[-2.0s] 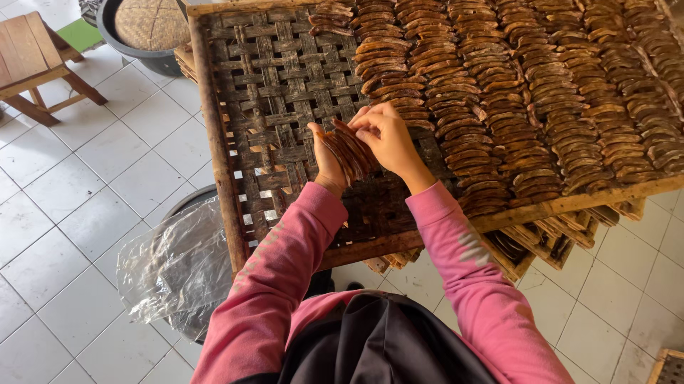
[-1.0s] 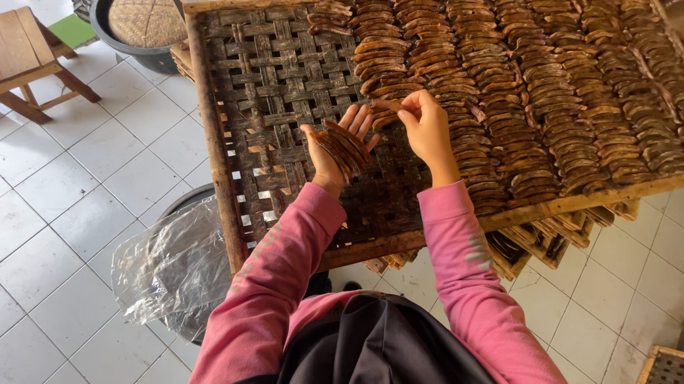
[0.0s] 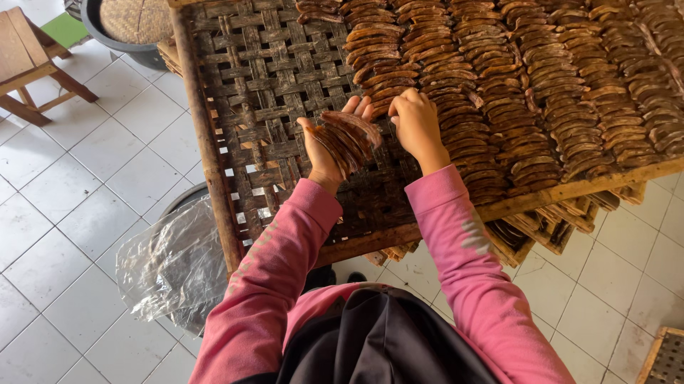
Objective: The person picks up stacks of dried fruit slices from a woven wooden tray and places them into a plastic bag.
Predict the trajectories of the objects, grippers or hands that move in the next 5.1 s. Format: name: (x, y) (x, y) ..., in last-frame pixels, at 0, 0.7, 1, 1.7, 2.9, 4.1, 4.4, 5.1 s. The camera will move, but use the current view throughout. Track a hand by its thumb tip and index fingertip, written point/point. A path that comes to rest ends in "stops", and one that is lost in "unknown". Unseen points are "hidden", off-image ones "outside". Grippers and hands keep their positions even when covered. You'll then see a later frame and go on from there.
right hand: (393, 119)/(394, 115) (399, 118)/(405, 104) (402, 92)/(409, 85) (393, 103)/(390, 98) (368, 117)/(367, 113) (381, 107)/(383, 98) (401, 86)/(395, 77) (383, 97)/(381, 90)

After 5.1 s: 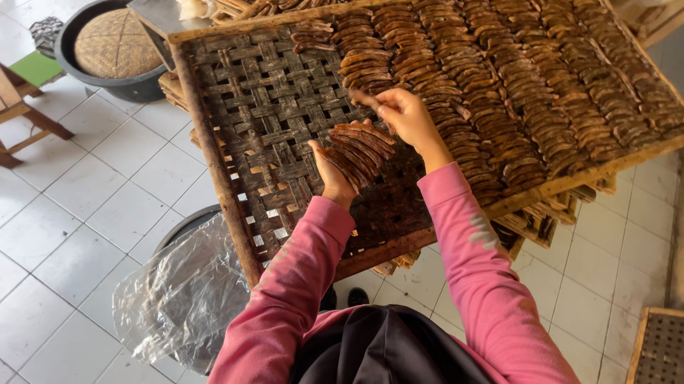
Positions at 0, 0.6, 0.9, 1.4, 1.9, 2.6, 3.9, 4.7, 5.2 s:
stack of dried banana slices: (359, 153) (425, 191) (510, 276) outside (513, 366) (522, 381) outside outside outside
left hand: (307, 139)/(355, 121) (390, 145)/(443, 161) (494, 217)/(534, 260) (523, 342)/outside (517, 324)/(539, 364) (524, 339)/(544, 381) (565, 382)/outside (551, 373)/outside (553, 371)/outside
right hand: (380, 110)/(377, 103) (464, 172)/(463, 159) (554, 273)/(563, 268) outside outside outside outside outside outside

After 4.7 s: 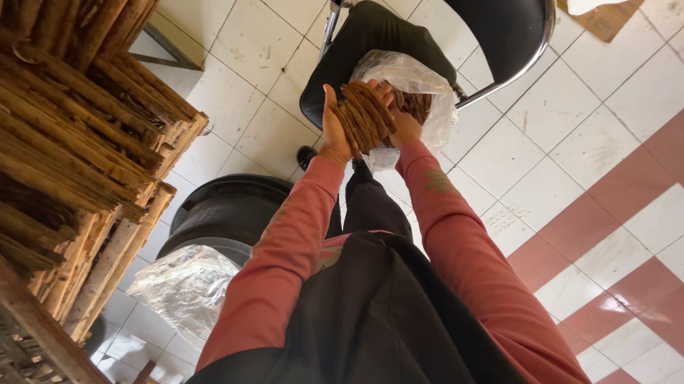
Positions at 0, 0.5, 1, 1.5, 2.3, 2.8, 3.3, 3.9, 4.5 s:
stack of dried banana slices: (362, 116) (358, 118) (364, 119) (353, 123) (357, 121) (356, 128) (343, 127) (354, 127) (342, 137)
left hand: (323, 84)/(376, 80) (319, 86)/(373, 82) (325, 84)/(371, 88) (317, 86)/(370, 90) (325, 82)/(379, 85) (326, 91)/(372, 95) (312, 85)/(370, 87) (328, 81)/(378, 84) (301, 103)/(356, 91)
right hand: (387, 125)/(392, 116) (393, 126)/(396, 118) (387, 101)/(390, 93) (408, 111)/(406, 98) (385, 122)/(394, 111) (387, 104)/(391, 98) (383, 115)/(385, 104) (369, 117)/(374, 106) (402, 121)/(402, 112)

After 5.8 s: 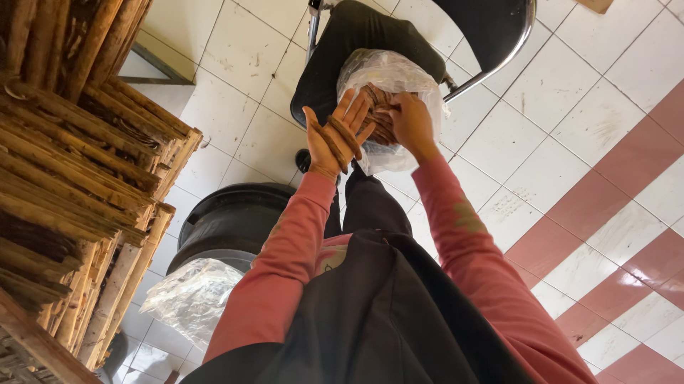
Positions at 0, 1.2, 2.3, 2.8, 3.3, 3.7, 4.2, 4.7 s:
stack of dried banana slices: (338, 142) (340, 158) (340, 165) (356, 171) hidden hidden hidden hidden
left hand: (300, 107)/(353, 91) (310, 120)/(357, 106) (315, 127)/(360, 117) (320, 135)/(355, 124) (316, 149)/(323, 137) (338, 154)/(344, 144) (204, 334)/(201, 294) outside
right hand: (393, 111)/(395, 103) (369, 133)/(370, 125) (386, 112)/(387, 112) (353, 176)/(353, 164) (404, 119)/(409, 110) (399, 126)/(403, 115) (259, 305)/(244, 298) outside

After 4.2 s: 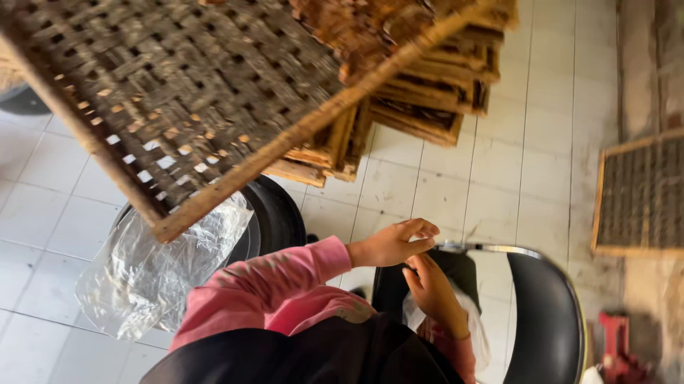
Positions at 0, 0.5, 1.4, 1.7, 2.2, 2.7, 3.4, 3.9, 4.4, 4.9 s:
stack of dried banana slices: hidden hidden (232, 25) (238, 28) (223, 10) (160, 15) (179, 23) (179, 21) (155, 21) (178, 32)
left hand: (433, 244)/(437, 233) (227, 122)/(232, 99) (185, 10)/(195, 8) (150, 19)/(175, 1) (142, 18)/outside (134, 21)/outside (127, 25)/outside (125, 23)/outside (127, 37)/outside (125, 40)/(155, 2)
right hand: (406, 271)/(405, 259) (243, 134)/(235, 119) (248, 19)/(243, 9) (255, 22)/(248, 11) (239, 4)/outside (171, 8)/(172, 5) outside outside (164, 20)/(162, 9) (208, 3)/outside

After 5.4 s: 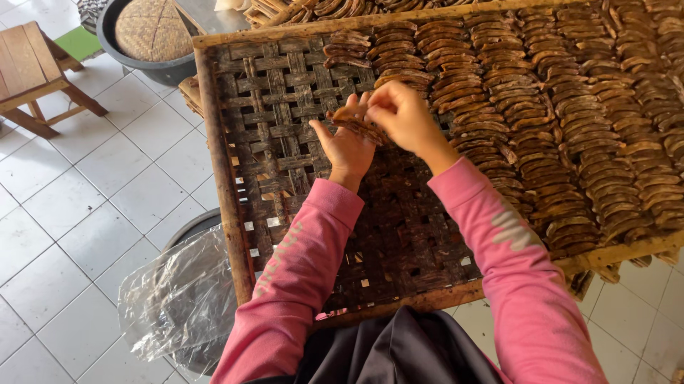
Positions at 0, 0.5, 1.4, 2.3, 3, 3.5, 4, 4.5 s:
right hand: (368, 110)/(372, 105) (378, 101)/(376, 98) (366, 111)/(364, 103) (397, 112)/(396, 99) (399, 119)/(396, 108) (373, 109)/(364, 99) (367, 118)/(362, 107) (386, 96)/(386, 90)

